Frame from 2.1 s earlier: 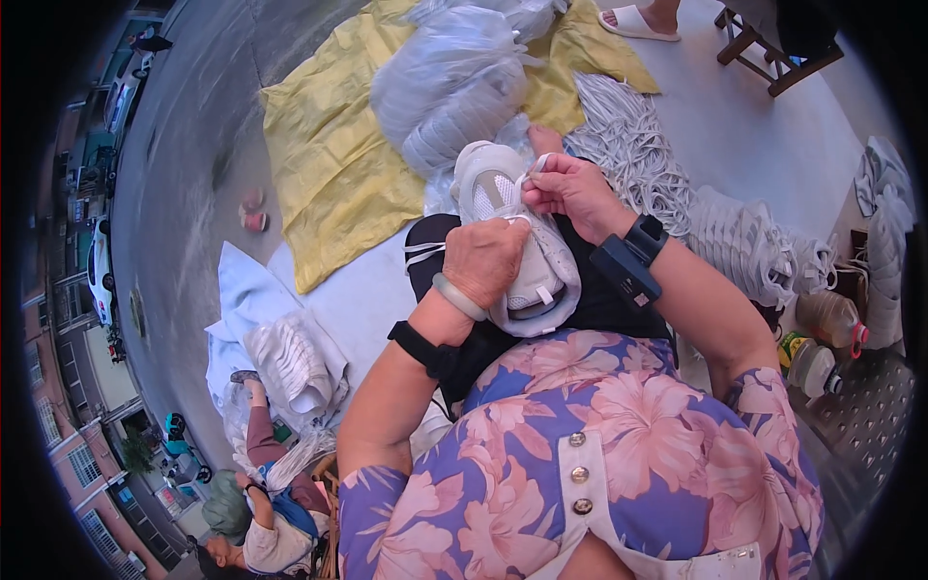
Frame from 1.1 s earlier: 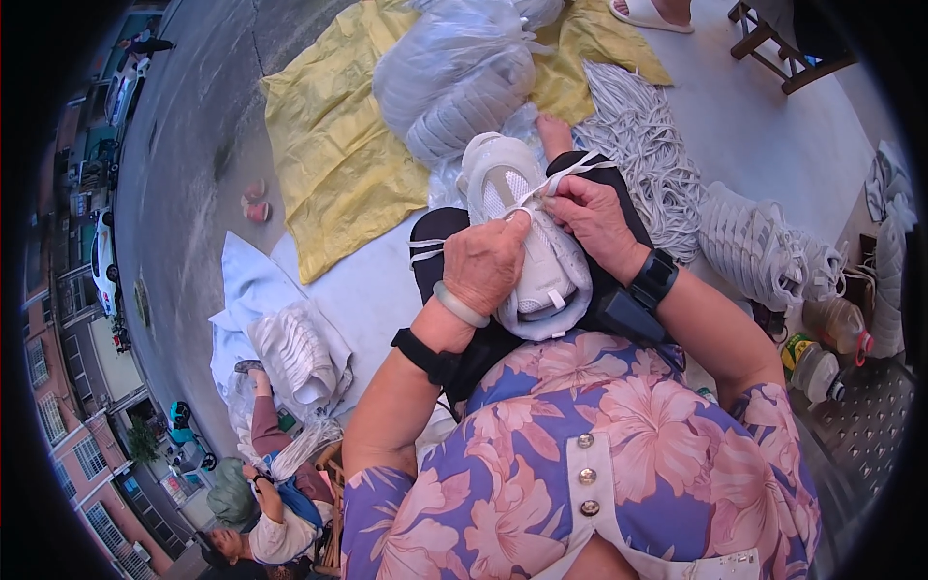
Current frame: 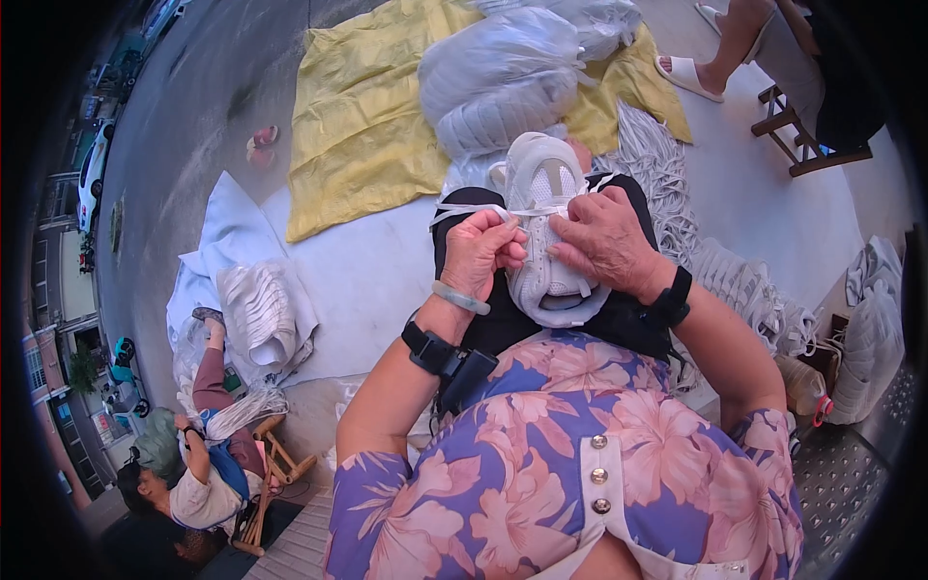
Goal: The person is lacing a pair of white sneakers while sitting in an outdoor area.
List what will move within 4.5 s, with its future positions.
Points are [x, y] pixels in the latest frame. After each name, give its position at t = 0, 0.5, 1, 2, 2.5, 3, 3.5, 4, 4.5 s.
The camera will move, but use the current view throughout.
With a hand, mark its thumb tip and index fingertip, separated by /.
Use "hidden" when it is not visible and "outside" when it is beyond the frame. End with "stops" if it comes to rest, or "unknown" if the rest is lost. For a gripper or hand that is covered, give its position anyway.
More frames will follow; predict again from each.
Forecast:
white sneaker upper: [551, 232] [550, 229] [553, 230] [552, 231] [547, 232] [553, 222] [538, 217] [542, 221] [535, 235]
white shoelace: [531, 213] [524, 195] [530, 189] [528, 192] [536, 197] [548, 184] [535, 190] [540, 186] [535, 217]
left hand: [503, 217]/[507, 220] [525, 202]/[527, 208] [532, 198]/[528, 201] [541, 238]/[529, 214] [525, 239]/[516, 229] [529, 225]/[525, 213] [516, 216]/[520, 210] [513, 215]/[521, 222] [509, 225]/[509, 222]
right hand: [559, 253]/[560, 228] [555, 258]/[561, 205] [558, 248]/[564, 205] [562, 247]/[565, 205] [541, 226]/[555, 198] [546, 224]/[563, 191] [542, 207]/[548, 195] [529, 219]/[532, 215] [571, 268]/[579, 267]

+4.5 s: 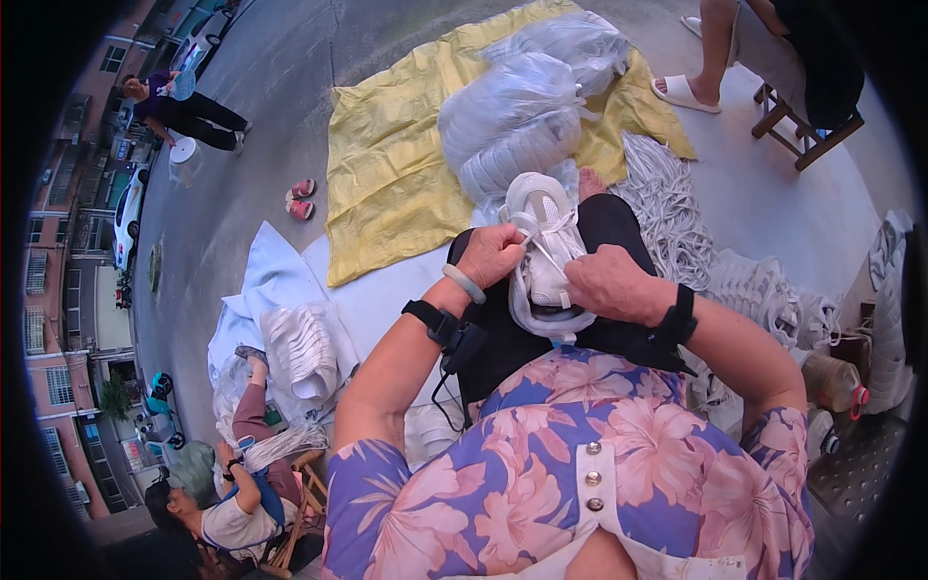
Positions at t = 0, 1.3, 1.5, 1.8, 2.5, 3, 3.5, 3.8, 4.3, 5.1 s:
white shoelace: [542, 241] [571, 240] [567, 236] [556, 236] [554, 233] [564, 263] [583, 260] [569, 247] [565, 232] [563, 229]
left hand: [522, 250]/[522, 248] [518, 229]/[504, 230] [518, 221]/[519, 221] [537, 208]/[548, 210] [521, 233]/[503, 234] [535, 248]/[530, 231] [551, 229]/[521, 205] [563, 236]/[505, 188] [563, 246]/[516, 183] [562, 240]/[524, 185]
right hand: [578, 282]/[586, 282] [732, 284]/[745, 281] [642, 250]/[642, 246] [590, 251]/[592, 249] [614, 294]/[623, 289] [705, 392]/[704, 385] [598, 234]/[603, 224] [563, 263]/[575, 218] [584, 251]/[589, 237] [576, 251]/[579, 243]

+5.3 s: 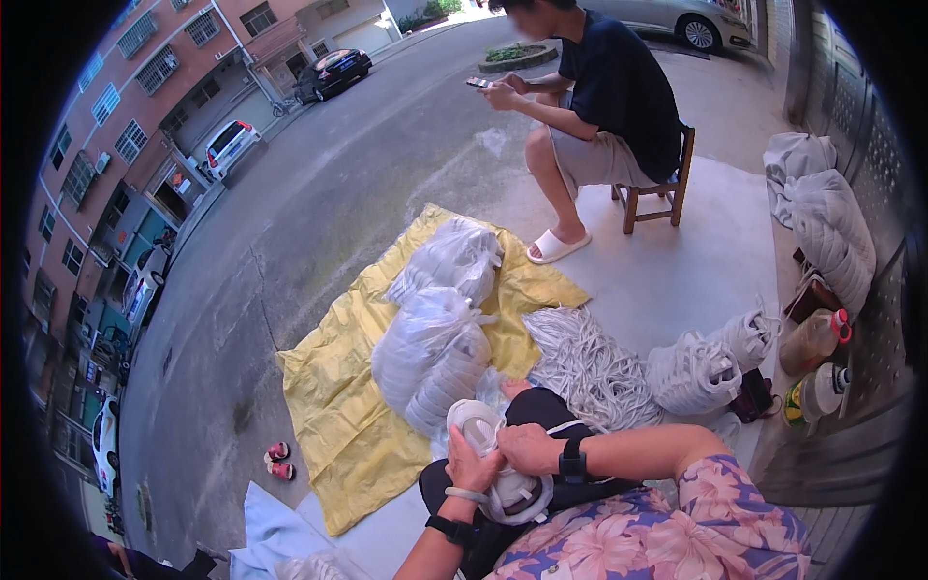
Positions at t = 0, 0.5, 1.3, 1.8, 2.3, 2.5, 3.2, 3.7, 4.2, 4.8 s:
white shoelace: [493, 444] [492, 444] [490, 447] [486, 448] [489, 447] [485, 448] [488, 460] [470, 468] [455, 466] [488, 441]
left hand: [503, 447]/[451, 423] [492, 455]/[453, 427] [488, 462]/[443, 440] [483, 455]/[456, 441] [493, 461]/[487, 464] [490, 460]/[484, 463] [489, 476]/[484, 484] outside [240, 511]/[245, 518] [479, 435]/[470, 417]
right hand: [509, 454]/[510, 446] [503, 458]/[505, 448] [500, 464]/[499, 458] [501, 451]/[499, 444] [503, 461]/[503, 457] [501, 456]/[498, 454] [506, 462]/[498, 452] [510, 457]/[512, 443] [523, 427]/[525, 437] [500, 423]/[494, 423]

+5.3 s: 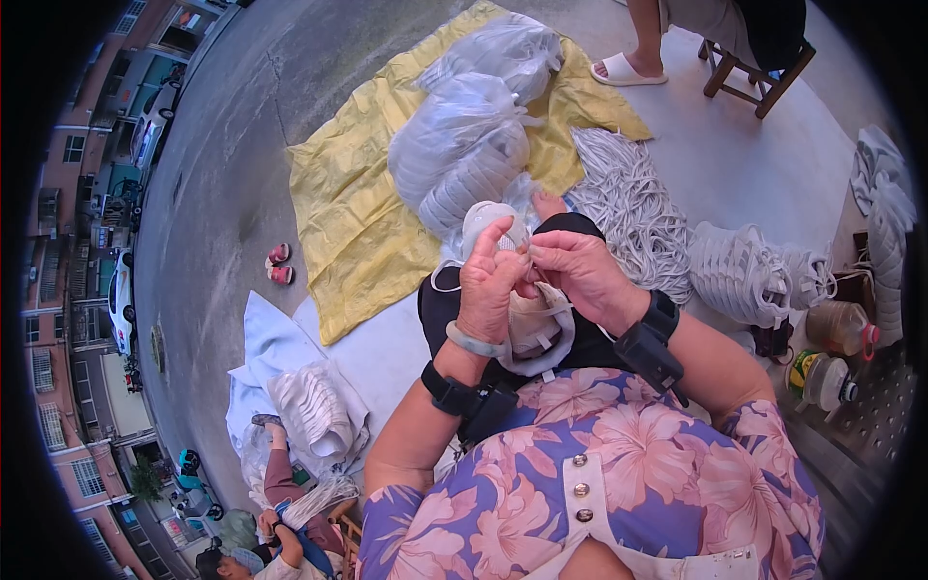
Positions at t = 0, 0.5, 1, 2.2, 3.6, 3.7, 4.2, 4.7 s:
white shoelace: [526, 264] [524, 266] [601, 277] [525, 272] [510, 293] [511, 294] [506, 288] [507, 280]
left hand: [523, 257]/[511, 222] [524, 261]/[512, 230] [607, 315]/[607, 255] [570, 339]/[559, 354] [578, 352]/[579, 351] [578, 352]/[581, 355] [580, 354]/[584, 353] [578, 360]/[575, 359]
right hand: [538, 249]/[525, 247] [533, 255]/[522, 253] [655, 155]/[638, 157] [541, 246]/[542, 237] [512, 282]/[511, 274] [512, 278]/[513, 274] [511, 282]/[510, 270] [509, 274]/[508, 269]

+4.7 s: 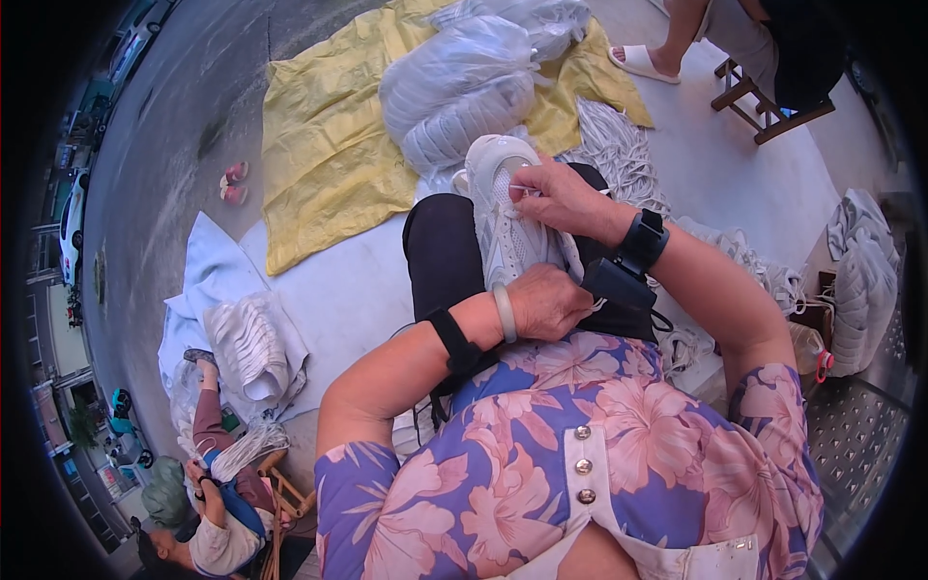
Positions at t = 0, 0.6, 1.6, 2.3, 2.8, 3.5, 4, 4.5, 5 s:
white shoelace: [516, 215] [516, 218] [519, 231] [516, 225] [525, 244] [521, 245] [543, 260] [554, 254] [555, 238]
left hand: [579, 314]/[574, 312] [582, 313]/[570, 313] [579, 306]/[559, 305] [588, 315]/[582, 313] [604, 327]/[600, 328] [597, 329]/[583, 332] [641, 375]/[625, 371] [643, 370]/[649, 358] [582, 329]/[592, 315]
right hand: [520, 208]/[518, 204] [499, 214]/[500, 217] [497, 208]/[495, 204] [508, 193]/[518, 184] [510, 203]/[515, 192] [492, 214]/[496, 212] [495, 196]/[493, 178] [558, 241]/[554, 238] [588, 258]/[581, 247]

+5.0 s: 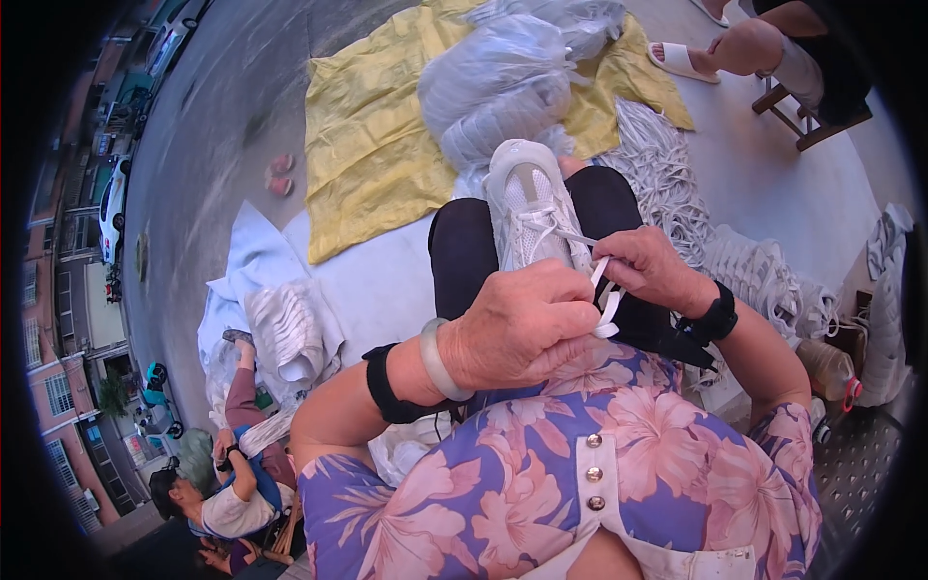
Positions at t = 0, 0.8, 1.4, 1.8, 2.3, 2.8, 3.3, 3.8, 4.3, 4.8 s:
white shoelace: [568, 246] [537, 233] [537, 225] [547, 222] [593, 220] [605, 224] [547, 221] [560, 207] [559, 204] [534, 228]
left hand: [583, 342]/[593, 329] [341, 276]/[339, 267] [501, 260]/[502, 245] [382, 290]/[389, 285] [230, 325]/[231, 327] [197, 322]/[203, 328] [521, 285]/[519, 302] [547, 246]/[554, 207] [553, 247]/[556, 204] [467, 220]/[466, 225]
right hand: [607, 267]/[600, 255] [645, 241]/[633, 218] [583, 247]/[582, 231] [740, 202]/[739, 196] [902, 237]/[903, 238] unknown

